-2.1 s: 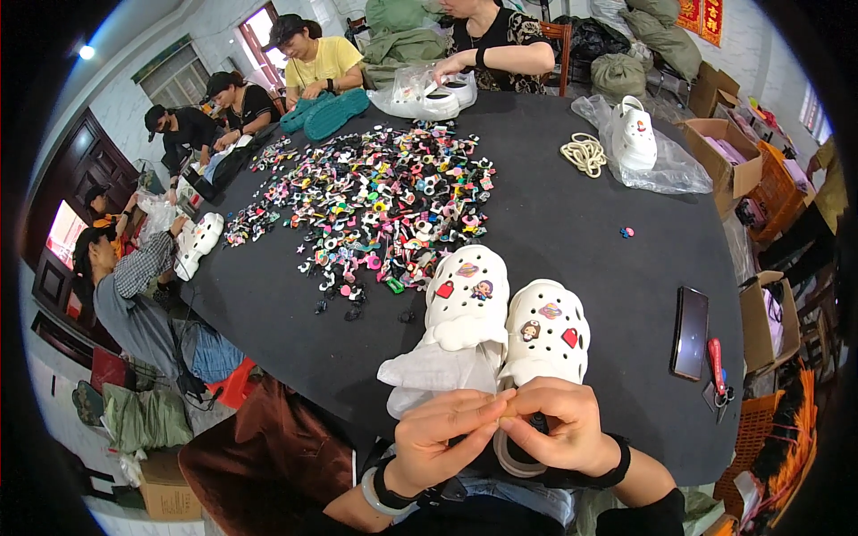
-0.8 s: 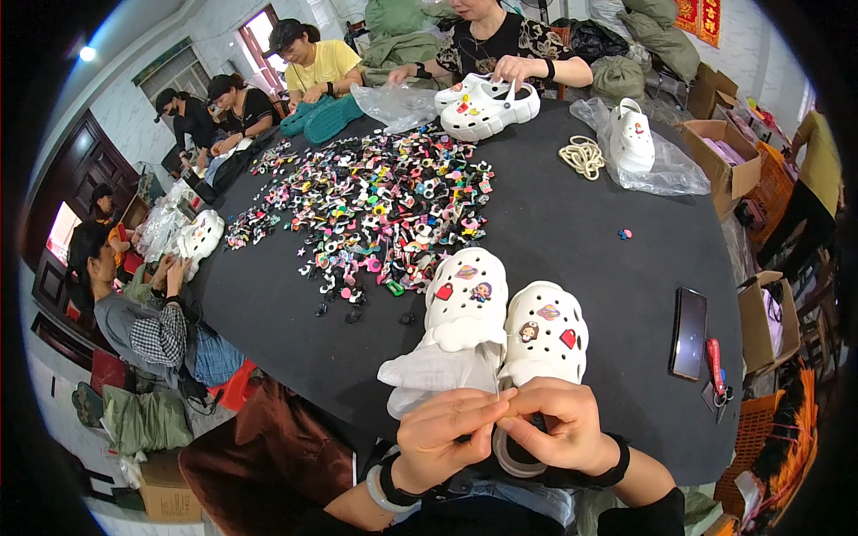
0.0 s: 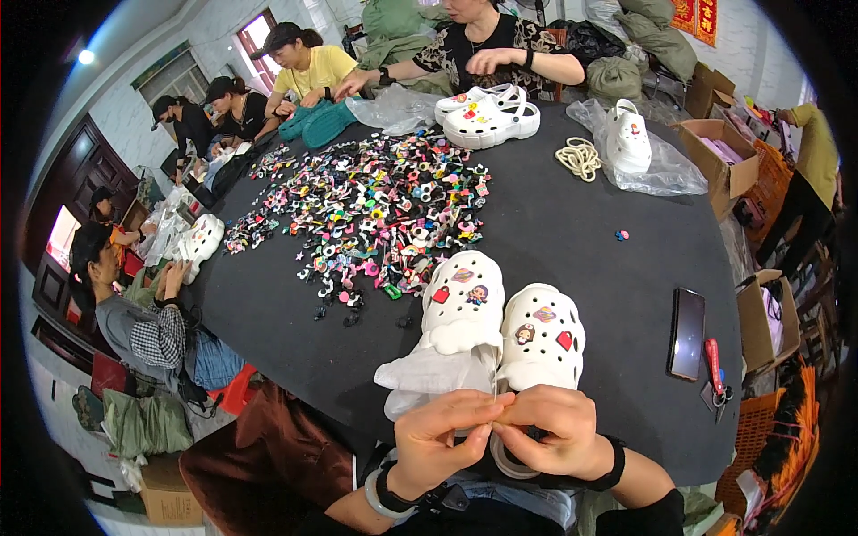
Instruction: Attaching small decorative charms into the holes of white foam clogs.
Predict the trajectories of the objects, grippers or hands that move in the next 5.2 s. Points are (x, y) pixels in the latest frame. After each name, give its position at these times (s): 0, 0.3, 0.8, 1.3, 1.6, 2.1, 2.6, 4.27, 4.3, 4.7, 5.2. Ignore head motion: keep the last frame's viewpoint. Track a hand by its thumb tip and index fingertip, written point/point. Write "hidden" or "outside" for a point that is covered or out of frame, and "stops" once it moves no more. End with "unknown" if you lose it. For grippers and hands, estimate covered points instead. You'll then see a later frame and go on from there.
left hand: (485, 428)/(499, 403) (486, 415)/(494, 396) (484, 412)/(484, 402) (482, 418)/(482, 404) (484, 422)/(484, 408) (480, 433)/(481, 418) (484, 422)/(492, 403) (489, 422)/(502, 398) stops

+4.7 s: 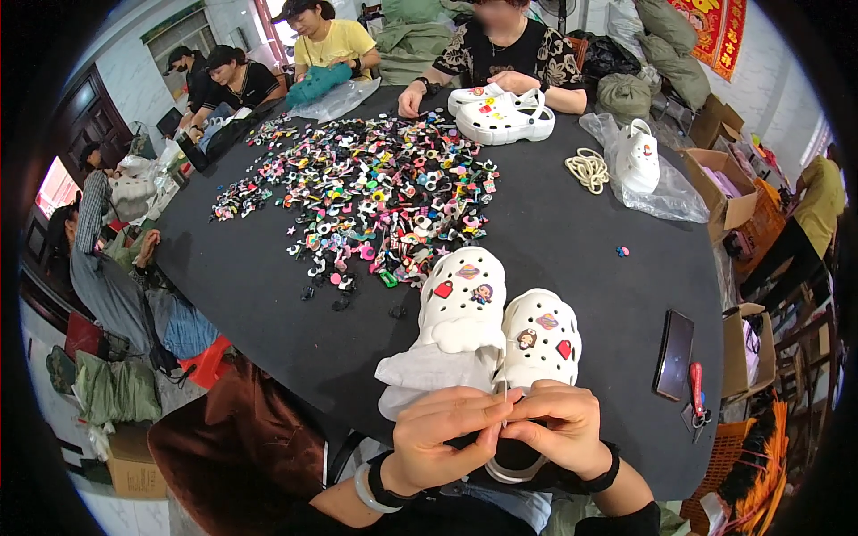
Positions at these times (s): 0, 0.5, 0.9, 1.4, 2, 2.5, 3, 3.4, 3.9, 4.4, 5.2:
right hand: (505, 432)/(503, 418) (507, 428)/(504, 417) (510, 427)/(504, 417) (509, 428)/(504, 421) (511, 432)/(509, 420) (508, 430)/(509, 420) (509, 433)/(507, 422) (508, 432)/(505, 423) (507, 432)/(506, 422) (515, 425)/(513, 419) (520, 421)/(512, 416)

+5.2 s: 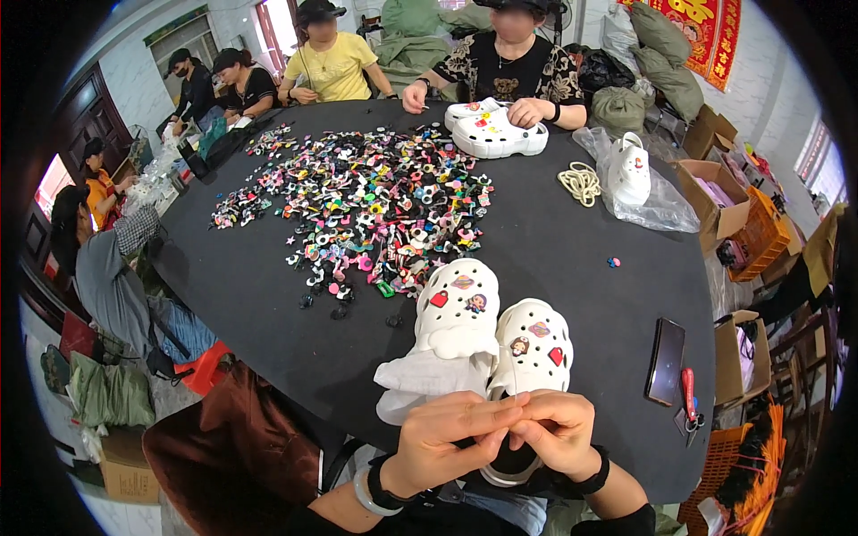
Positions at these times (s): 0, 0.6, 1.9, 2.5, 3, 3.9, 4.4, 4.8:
white foam clog with purple-haired girl charm: (456, 326) (456, 326) (456, 326) (456, 326) (456, 326) (456, 326) (455, 336) (462, 393)
white foam clog with nurse charm: (530, 377) (530, 377) (530, 377) (530, 377) (530, 377) (530, 377) (532, 375) (548, 370)
white tissue stuffing: (429, 381) (429, 381) (429, 381) (429, 381) (429, 381) (429, 381) (449, 392) (501, 460)
left hand: (498, 434)/(518, 406) (493, 422)/(513, 393) outside (227, 446)/(235, 448) (256, 483)/(263, 483) (363, 420)/(355, 339) (433, 414)/(443, 352) (483, 492)/(490, 442)
right hand: (513, 424)/(506, 419) (513, 423)/(504, 419) (666, 516)/(661, 523) (590, 424)/(567, 400) (599, 427)/(578, 404) (565, 459)/(558, 429) (480, 447)/(495, 410) (524, 474)/(538, 429)

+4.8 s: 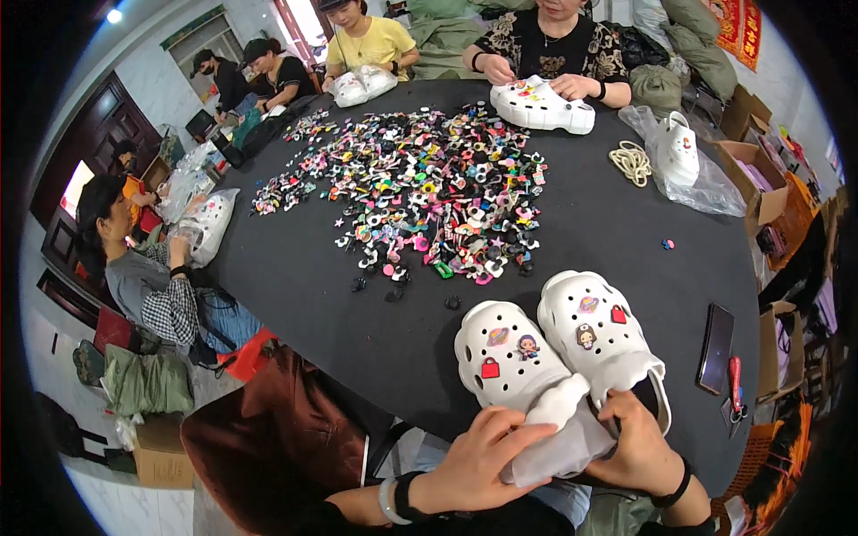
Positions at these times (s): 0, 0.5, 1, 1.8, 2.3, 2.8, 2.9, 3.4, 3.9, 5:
white foam clog with nurse charm: (607, 354) (603, 352) (597, 338) stops
rainbow charm: hidden hidden hidden (446, 227) (472, 315) (498, 359) (508, 367) (519, 365) stops
left hand: (542, 481)/(554, 428) (432, 333)/(434, 312) (457, 248)/(457, 239) (456, 227)/(446, 223) (467, 317)/(482, 297) (487, 373)/(501, 345) (494, 378)/(509, 354) (505, 381)/(514, 363) (506, 380)/(517, 363) (507, 390)/(516, 369)
right hand: (581, 461)/(600, 415) (571, 421)/(578, 370) (569, 412)/(570, 367) (573, 411)/(565, 363) (572, 408)/(558, 370) (572, 418)/(567, 367) (572, 420)/(563, 370) (572, 417)/(558, 373) (571, 415)/(559, 372) (615, 436)/(623, 392)

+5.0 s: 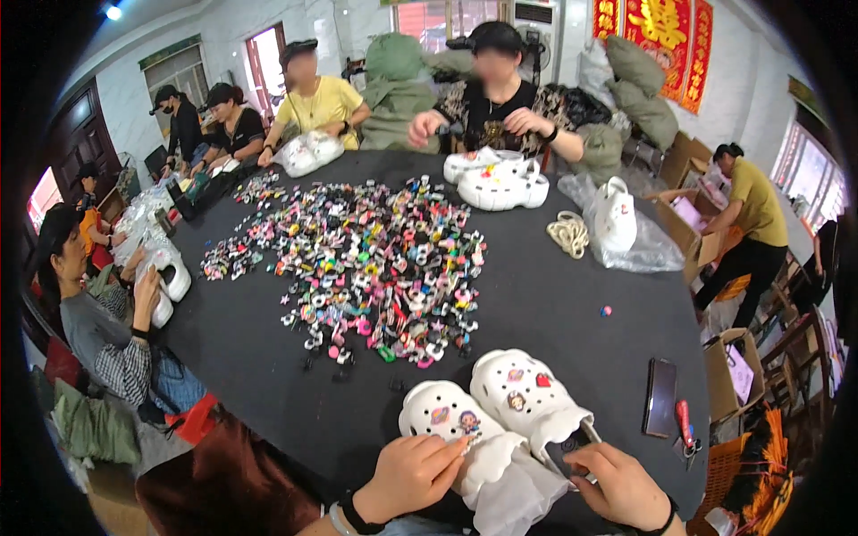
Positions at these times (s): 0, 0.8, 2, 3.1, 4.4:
white tissue stuffing: (516, 498) (509, 495) (507, 523) (506, 511) (505, 523)
right hand: (567, 492)/(570, 454) (513, 460)/(485, 474) (483, 464)/(476, 463) (490, 459)/(480, 452) (487, 470)/(470, 466)

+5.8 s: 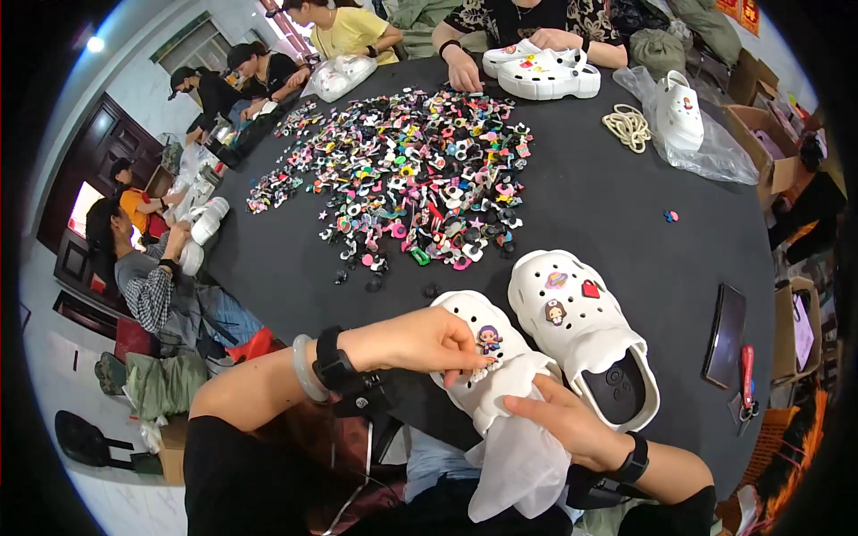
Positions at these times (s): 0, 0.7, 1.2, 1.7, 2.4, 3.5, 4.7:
white foam clog with purple-haired girl charm: (496, 367) (493, 367) (493, 368) (495, 365) (495, 364) (481, 368) (473, 368)
rainbow charm: (484, 370) (477, 374) (479, 374) (484, 368) (489, 369) (484, 370) (464, 363)
white tissue stuffing: (520, 466) (514, 472) (514, 474) (520, 468) (524, 466) (536, 445) (492, 452)
left hand: (483, 362)/(468, 367) (482, 372)/(448, 385) (486, 370)/(447, 382) (482, 362)/(455, 381) (473, 368)/(454, 379) (493, 423)/(507, 391) (465, 256)/(473, 245)
right hand: (508, 398)/(494, 390) (496, 410)/(488, 395) (496, 410)/(490, 401) (503, 401)/(490, 395) (514, 406)/(502, 393) (538, 401)/(525, 375) (598, 402)/(606, 383)

